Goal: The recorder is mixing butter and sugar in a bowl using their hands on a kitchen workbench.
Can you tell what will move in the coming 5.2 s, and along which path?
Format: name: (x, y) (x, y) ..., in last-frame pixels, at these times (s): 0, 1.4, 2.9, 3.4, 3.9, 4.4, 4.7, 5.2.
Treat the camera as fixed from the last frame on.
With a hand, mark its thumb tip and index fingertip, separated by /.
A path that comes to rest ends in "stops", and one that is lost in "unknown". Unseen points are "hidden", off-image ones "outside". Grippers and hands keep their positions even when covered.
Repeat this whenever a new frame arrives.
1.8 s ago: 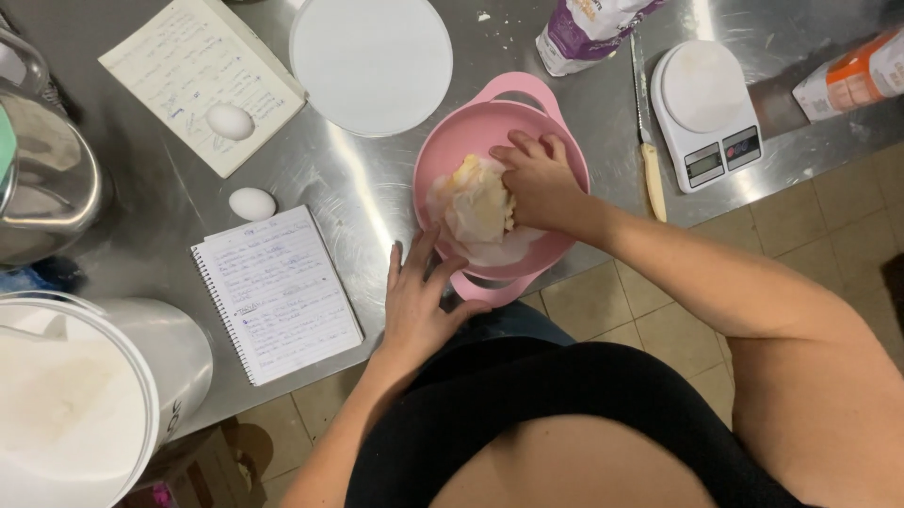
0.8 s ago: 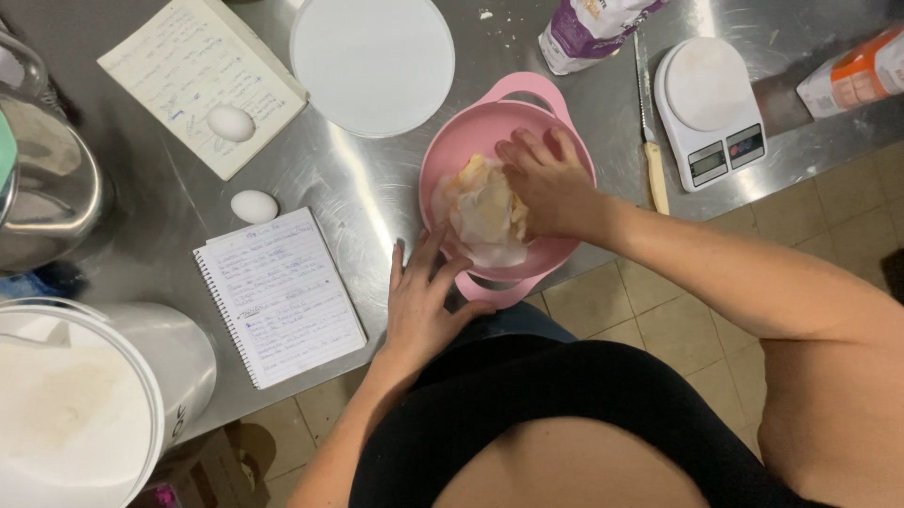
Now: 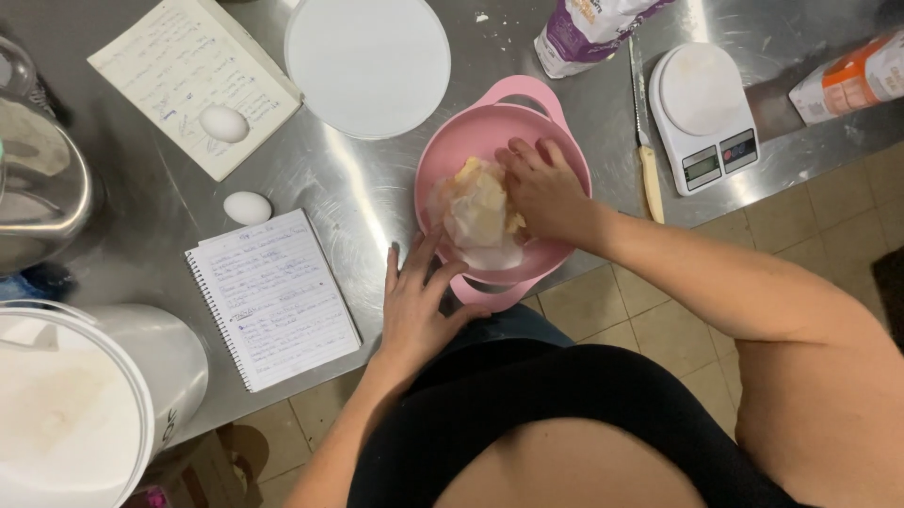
right hand: (524, 232)/(507, 171) (514, 202)/(514, 184) (525, 188)/(525, 183) (521, 205)/(521, 186) (513, 220)/(510, 184) (518, 236)/(505, 169) (511, 214)/(504, 191) (533, 240)/(516, 165)

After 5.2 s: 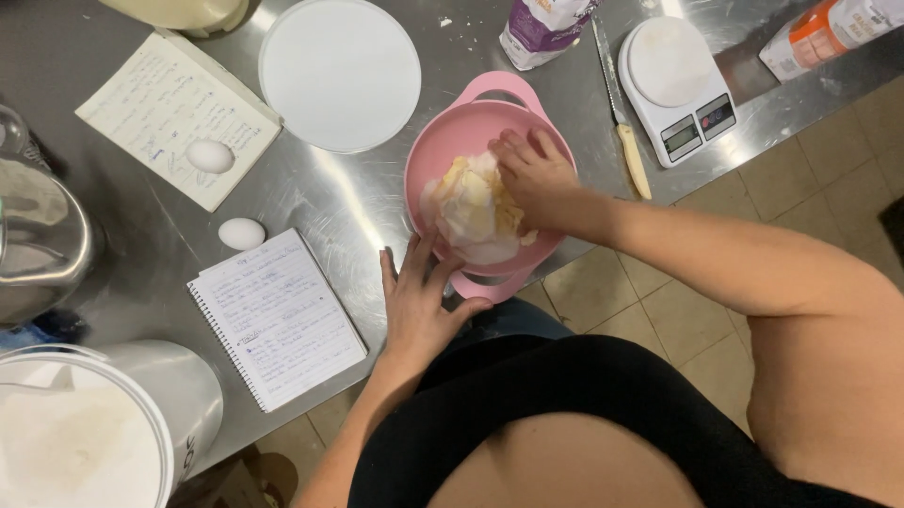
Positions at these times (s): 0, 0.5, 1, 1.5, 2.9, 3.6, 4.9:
pink two-handled bowl: (490, 188) (492, 189) (493, 186) (510, 183) (524, 183) stops
butter and sugar mixture: (476, 203) (475, 207) (475, 203) (486, 200) (490, 204) stops
left hand: (494, 306)/(460, 263) (498, 304)/(465, 263) (496, 302)/(465, 261) (515, 299)/(480, 254) (534, 300)/(501, 254) (528, 304)/(498, 254) (526, 304)/(494, 258)
right hand: (525, 234)/(499, 162) (516, 188)/(515, 182) (518, 184)/(522, 178) (516, 196)/(531, 180) (530, 182)/(530, 178) (493, 223)/(493, 154) (504, 186)/(510, 185)

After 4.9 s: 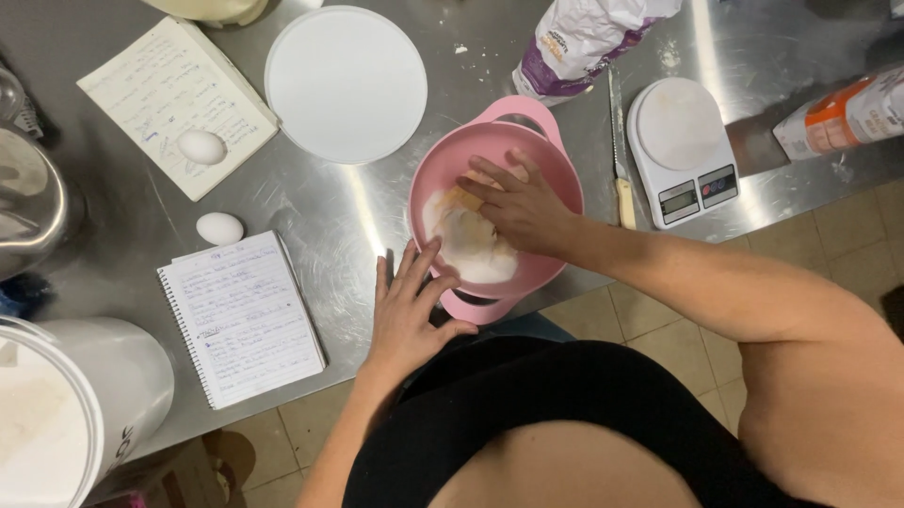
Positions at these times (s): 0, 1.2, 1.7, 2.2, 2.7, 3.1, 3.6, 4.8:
right hand: (482, 211)/(487, 211) (496, 223)/(494, 204) (512, 197)/(483, 175) (509, 215)/(503, 202) (506, 207)/(492, 174) (514, 210)/(509, 199) (529, 226)/(512, 183) (524, 217)/(524, 203)

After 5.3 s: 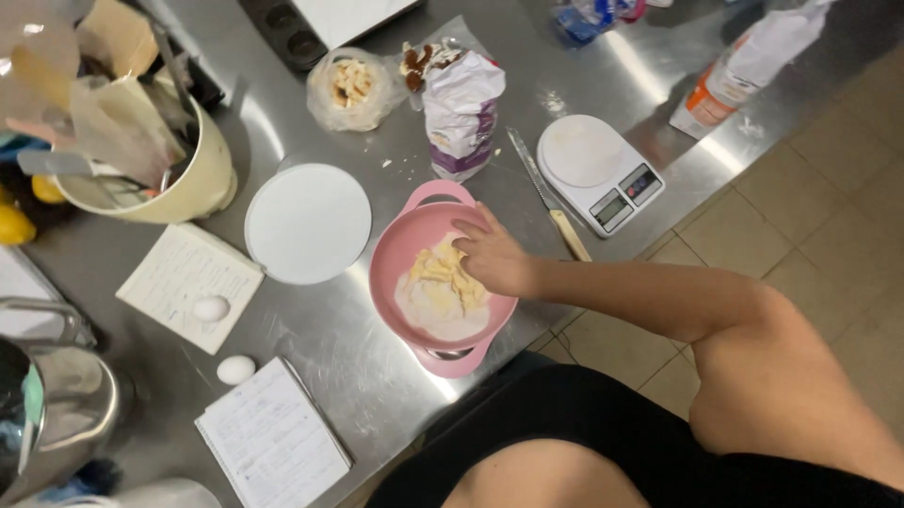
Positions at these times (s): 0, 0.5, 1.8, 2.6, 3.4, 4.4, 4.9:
pink two-handled bowl: (445, 277) (441, 279) (434, 293) (451, 297) (451, 302) stops
butter and sugar mixture: (444, 285) (443, 287) (434, 292) (442, 300) (451, 318) stops
right hand: (473, 278)/(472, 263) (468, 272)/(458, 259) (436, 257)/(417, 240) (438, 289)/(430, 258) (427, 316)/(425, 305) (430, 317)/(425, 295) (423, 314)/(420, 303)

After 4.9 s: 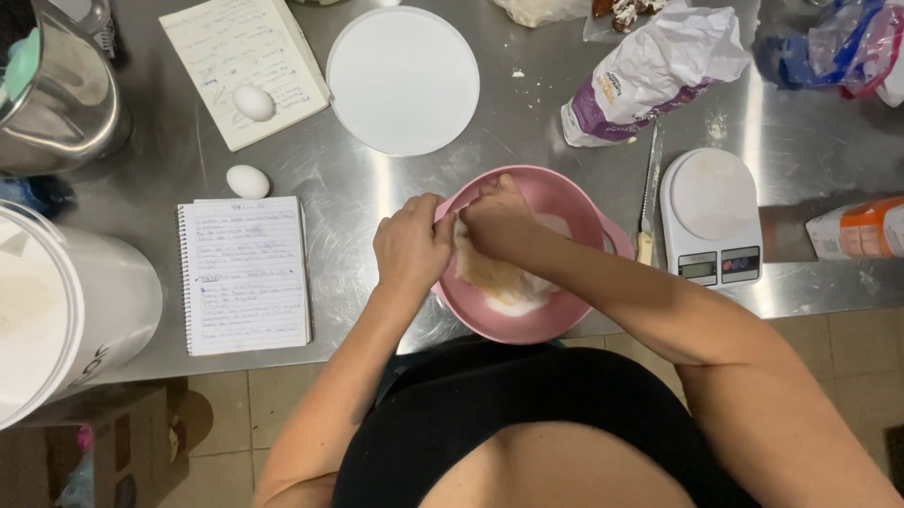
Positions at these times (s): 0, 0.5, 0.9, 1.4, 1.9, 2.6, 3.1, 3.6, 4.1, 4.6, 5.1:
butter and sugar mixture: (499, 262) (501, 262) (495, 261) (496, 264) (495, 257) (492, 259) (503, 249) (501, 253) (503, 255) (503, 252) (497, 244)
left hand: (447, 214)/(441, 211) (449, 214)/(442, 209) (447, 214)/(439, 206) (454, 217)/(452, 196) (462, 215)/(465, 204) (469, 221)/(472, 209) (484, 238)/(481, 206) (470, 225)/(475, 184) (470, 226)/(477, 188) (457, 225)/(465, 191) (454, 216)/(453, 191)
right hand: (469, 238)/(474, 226) (469, 251)/(477, 224) (469, 271)/(477, 221) (466, 271)/(476, 244) (483, 240)/(489, 230) (496, 231)/(496, 226) (539, 297)/(526, 226) (545, 301)/(537, 235) (500, 289)/(520, 233) (552, 290)/(542, 232) (547, 248)/(546, 241)

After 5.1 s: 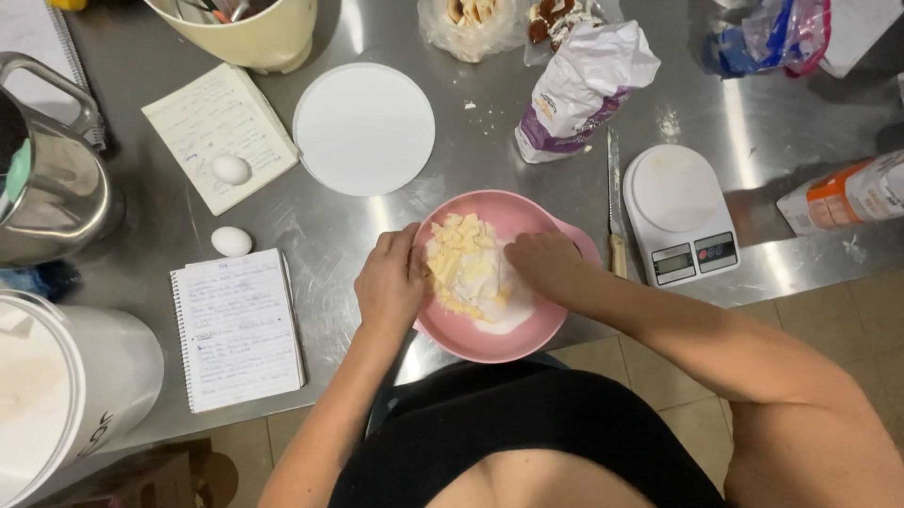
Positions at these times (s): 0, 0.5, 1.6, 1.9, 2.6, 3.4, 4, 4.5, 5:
butter and sugar mixture: (475, 270) (488, 267) (493, 263) (499, 262) (492, 279) (475, 278) (470, 283) (477, 280) (478, 283)
left hand: (418, 251)/(416, 227) (483, 292)/(489, 239) (493, 232)/(482, 236) (492, 233)/(483, 235) (467, 252)/(457, 248) (455, 292)/(451, 271) (454, 287)/(445, 282) (458, 274)/(456, 271) (470, 283)/(468, 276)
right hand: (523, 267)/(521, 261) (496, 294)/(500, 251) (519, 244)/(516, 241) (502, 262)/(510, 227) (519, 248)/(512, 245) (501, 260)/(504, 261) (493, 258)/(496, 259) (494, 290)/(500, 275) (502, 278)/(510, 273)

